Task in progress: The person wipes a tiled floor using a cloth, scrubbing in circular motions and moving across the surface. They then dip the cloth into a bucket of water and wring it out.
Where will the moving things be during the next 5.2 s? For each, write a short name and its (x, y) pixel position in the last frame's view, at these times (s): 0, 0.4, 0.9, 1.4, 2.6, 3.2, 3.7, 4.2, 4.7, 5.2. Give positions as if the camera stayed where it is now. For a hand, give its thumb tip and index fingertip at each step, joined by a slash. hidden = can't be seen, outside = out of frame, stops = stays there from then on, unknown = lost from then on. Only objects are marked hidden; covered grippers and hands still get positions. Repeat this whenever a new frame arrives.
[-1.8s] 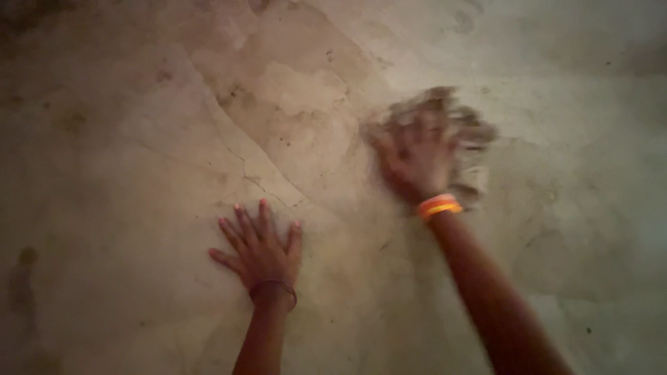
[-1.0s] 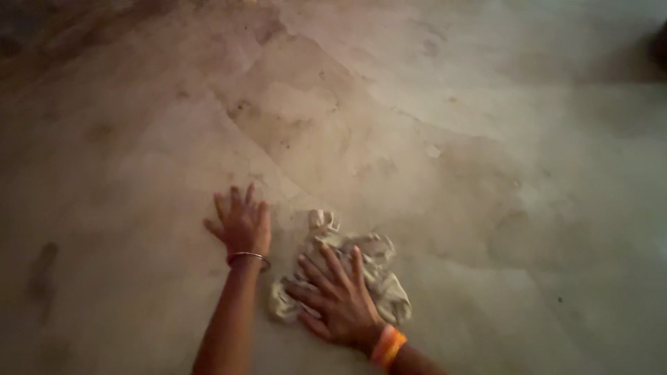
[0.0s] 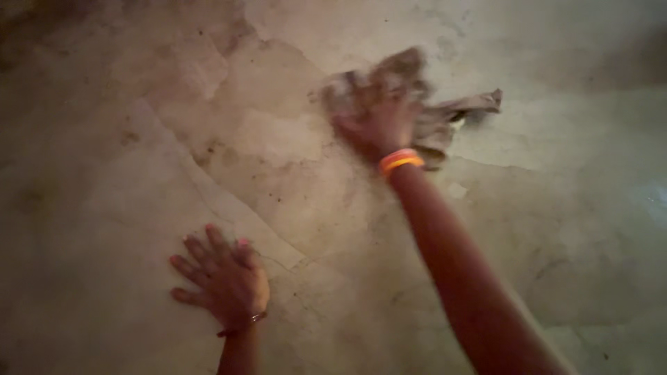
crumpled beige cloth: (401, 106) (325, 231) (405, 77) (593, 129) (310, 142) (287, 179) outside (269, 285) (457, 136) (507, 285)
left hand: (245, 245)/(210, 229) (248, 261)/(214, 240) (245, 254)/(215, 238) (240, 247)/(205, 230) (196, 311)/(148, 291) (195, 323)/(151, 306) (146, 319)/(135, 310) (163, 306)/(132, 292) (177, 293)/(142, 284) (177, 298)/(138, 288)
right hand: (334, 122)/(353, 75) (270, 286)/(263, 251) (363, 89)/(376, 53) (551, 126)/(571, 93) (274, 162)/(271, 128) (234, 200)/(227, 157) outside (229, 338)/(210, 297) (423, 134)/(436, 96) (457, 285)/(482, 245)

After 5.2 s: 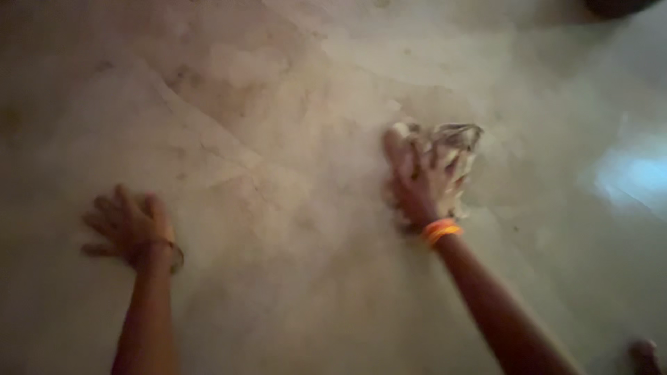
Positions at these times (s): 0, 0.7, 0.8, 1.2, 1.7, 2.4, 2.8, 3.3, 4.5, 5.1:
crumpled beige cloth: (432, 169) (296, 215) (301, 193) (439, 112) (394, 264) (263, 126) (264, 70) (185, 152) (310, 187) (97, 154)
left hand: (153, 196)/(116, 189) (229, 174)/(210, 148) (235, 170)/(219, 144) (251, 171)/(229, 147) (262, 194)/(237, 166) (124, 203)/(95, 185) (139, 207)/(107, 187) (116, 209)/(78, 196) (346, 192)/(347, 161) (104, 138)/(79, 125)
right hand: (395, 174)/(414, 139) (254, 239)/(250, 203) (262, 214)/(258, 176) (409, 112)/(417, 85) (356, 293)/(359, 247) (230, 141)/(227, 106) (223, 72)/(230, 42) (138, 190)/(119, 160) (368, 127)/(376, 108) (343, 128)/(367, 103)

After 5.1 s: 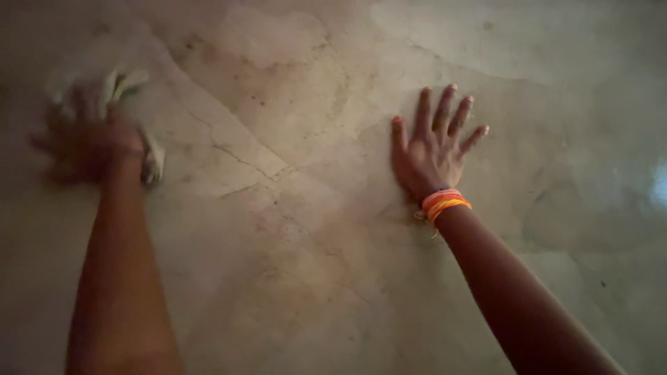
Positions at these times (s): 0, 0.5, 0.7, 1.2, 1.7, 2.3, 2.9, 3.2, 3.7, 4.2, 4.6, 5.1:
crumpled beige cloth: (104, 125) (172, 307) (278, 311) (183, 142) (131, 185) (298, 346) (300, 90) (167, 118) (121, 301) (420, 166) (500, 272) outside
left hand: (112, 107)/(84, 88) (207, 284)/(166, 258) (314, 294)/(287, 263) (207, 122)/(177, 99) (151, 169)/(114, 148) (336, 338)/(329, 302) (333, 88)/(319, 51) (176, 96)/(147, 81) (126, 279)/(72, 277) (465, 177)/(450, 135) (521, 313)/(553, 282) outside
right hand: (397, 120)/(430, 89) (412, 135)/(444, 100) (401, 166)/(428, 124) (403, 171)/(426, 132) (407, 178)/(430, 136) (413, 204)/(428, 168) (418, 206)/(430, 173) (411, 204)/(425, 168) (445, 226)/(452, 195) (571, 222)/(597, 190) (597, 233)/(612, 198) (585, 229)/(604, 198)

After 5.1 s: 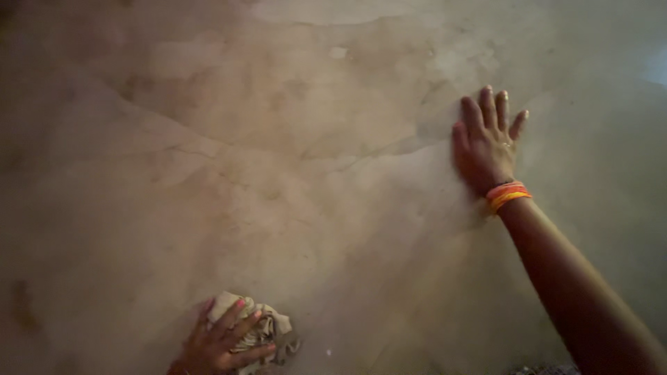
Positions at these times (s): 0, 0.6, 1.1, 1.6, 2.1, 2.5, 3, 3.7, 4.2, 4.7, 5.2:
crumpled beige cloth: (248, 331) (410, 120) (316, 301) (318, 152) (318, 140) (278, 276) (231, 116) (161, 194) (328, 231) (167, 92) (66, 233)
left hand: (255, 359)/(273, 345) (451, 134)/(456, 97) (319, 338)/(343, 318) (340, 167)/(351, 129) (342, 162)/(349, 125) (310, 294)/(302, 265) (252, 111)/(237, 83) (178, 183)/(138, 169) (359, 226)/(353, 189) (191, 70)/(165, 49) (69, 205)/(34, 206)
right hand: (457, 125)/(468, 95) (468, 114)/(466, 95) (448, 119)/(464, 91) (435, 118)/(450, 94) (426, 121)/(445, 93) (414, 127)/(431, 98) (338, 118)/(354, 85) (335, 120)/(350, 80) (337, 105)/(352, 81) (324, 109)/(344, 69) (318, 110)/(335, 71)

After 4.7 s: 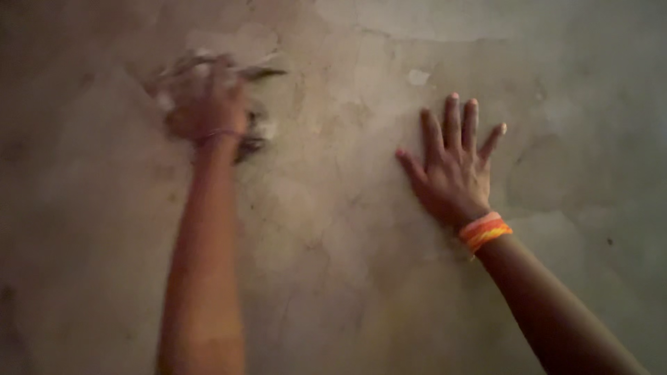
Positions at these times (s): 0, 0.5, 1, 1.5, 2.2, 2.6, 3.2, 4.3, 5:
crumpled beige cloth: (214, 102) (77, 251) (196, 372) (195, 273) (189, 234) (414, 347) (364, 70) (459, 301) (230, 132)
left hand: (245, 81)/(218, 53) (86, 220)/(45, 215) (243, 355)/(191, 335) (230, 247)/(186, 228) (239, 234)/(203, 201) outside/(463, 352) (396, 78)/(397, 34) (474, 342)/(504, 282) (249, 114)/(205, 85)
right hand: (401, 152)/(430, 107) (395, 152)/(419, 107) (396, 166)/(417, 126) (378, 187)/(395, 146) (380, 184)/(400, 141) (492, 156)/(503, 133) (537, 126)/(563, 96) (576, 146)/(573, 135) (554, 137)/(591, 112)

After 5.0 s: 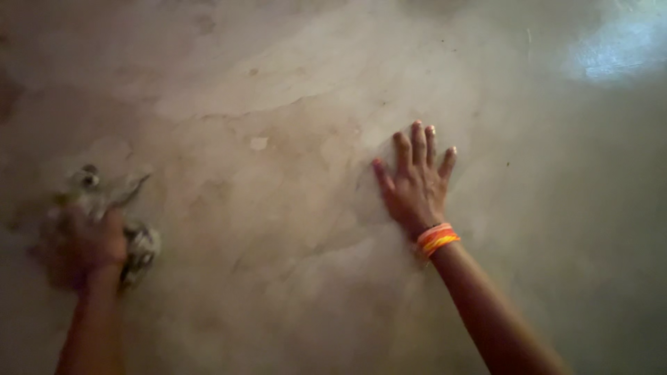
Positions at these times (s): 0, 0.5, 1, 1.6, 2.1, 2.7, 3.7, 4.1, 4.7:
crumpled beige cloth: (102, 231) outside (132, 288) (54, 230) outside (31, 299) outside outside outside
left hand: (118, 208)/(60, 196) outside (168, 260)/(111, 243) (86, 208)/(32, 192) outside (54, 271)/outside outside outside outside
right hand: (377, 162)/(400, 133) (357, 200)/(373, 168) (244, 231)/(256, 190) (230, 228)/(247, 182) (233, 259)/(238, 222) (148, 313)/(154, 259) (160, 317)/(159, 269) (166, 343)/(168, 296) (140, 353)/(146, 299)

